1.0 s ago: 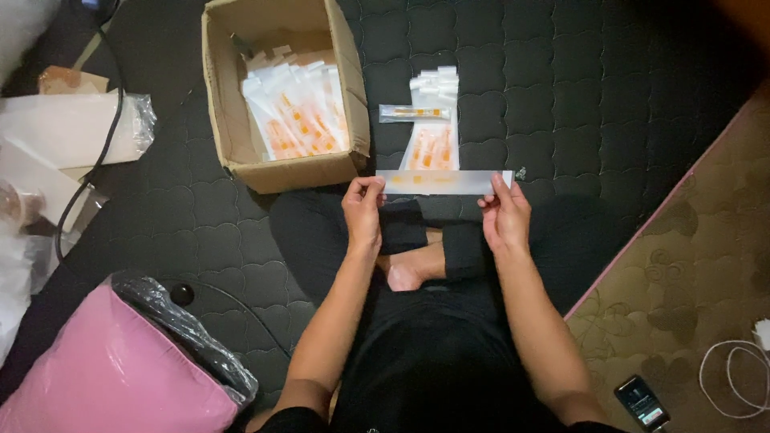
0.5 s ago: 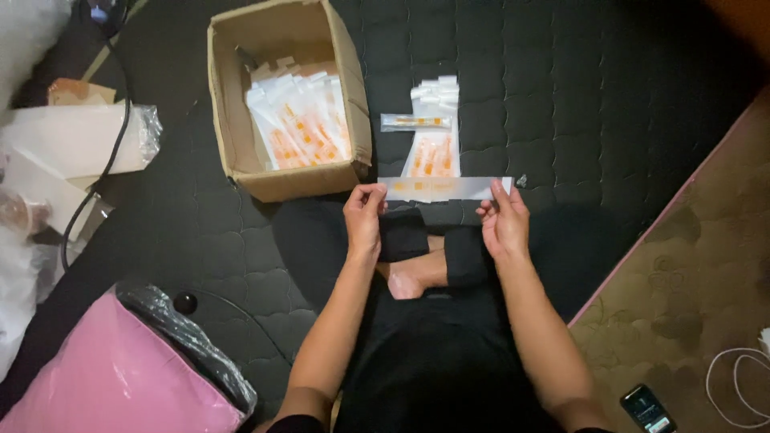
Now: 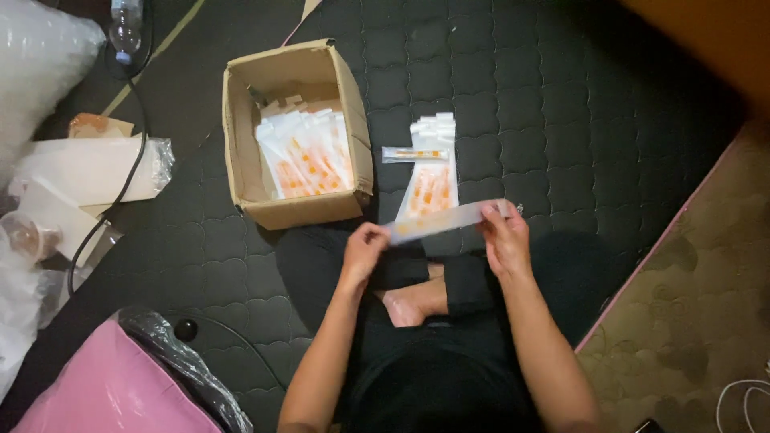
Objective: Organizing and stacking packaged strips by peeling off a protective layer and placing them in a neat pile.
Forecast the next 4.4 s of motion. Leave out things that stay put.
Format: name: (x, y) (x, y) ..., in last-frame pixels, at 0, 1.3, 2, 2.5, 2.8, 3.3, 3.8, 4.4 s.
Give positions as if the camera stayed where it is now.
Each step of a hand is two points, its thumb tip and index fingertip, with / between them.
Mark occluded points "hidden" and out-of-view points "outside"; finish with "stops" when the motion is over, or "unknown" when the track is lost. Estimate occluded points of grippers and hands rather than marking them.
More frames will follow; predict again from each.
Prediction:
translucent plastic sleeve with orange print: (446, 220) (429, 210) (431, 211) (432, 214) (446, 206) (463, 222) (432, 212) (435, 212)
left hand: (387, 238)/(387, 233) (418, 155)/(420, 158) (421, 160)/(423, 163) (419, 162)/(421, 164) (401, 176)/(401, 177) (411, 224)/(407, 225) (382, 218)/(377, 220) (385, 219)/(381, 223)
right hand: (483, 208)/(491, 202) (435, 271)/(448, 244) (438, 272)/(451, 245) (439, 273)/(451, 249) (489, 246)/(489, 244) (424, 216)/(428, 218) (491, 205)/(493, 206) (494, 206)/(495, 206)

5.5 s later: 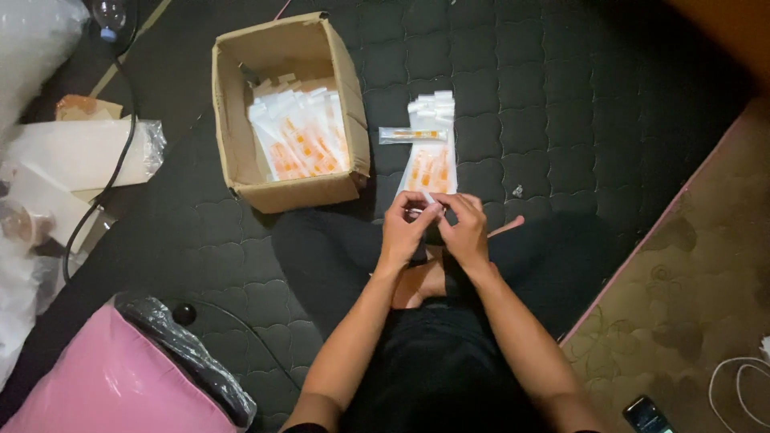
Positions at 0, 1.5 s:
translucent plastic sleeve with orange print: (433, 206) (444, 189)
left hand: (444, 207)/(432, 200) (446, 131)/(445, 136)
right hand: (434, 209)/(432, 200) (448, 241)/(439, 250)

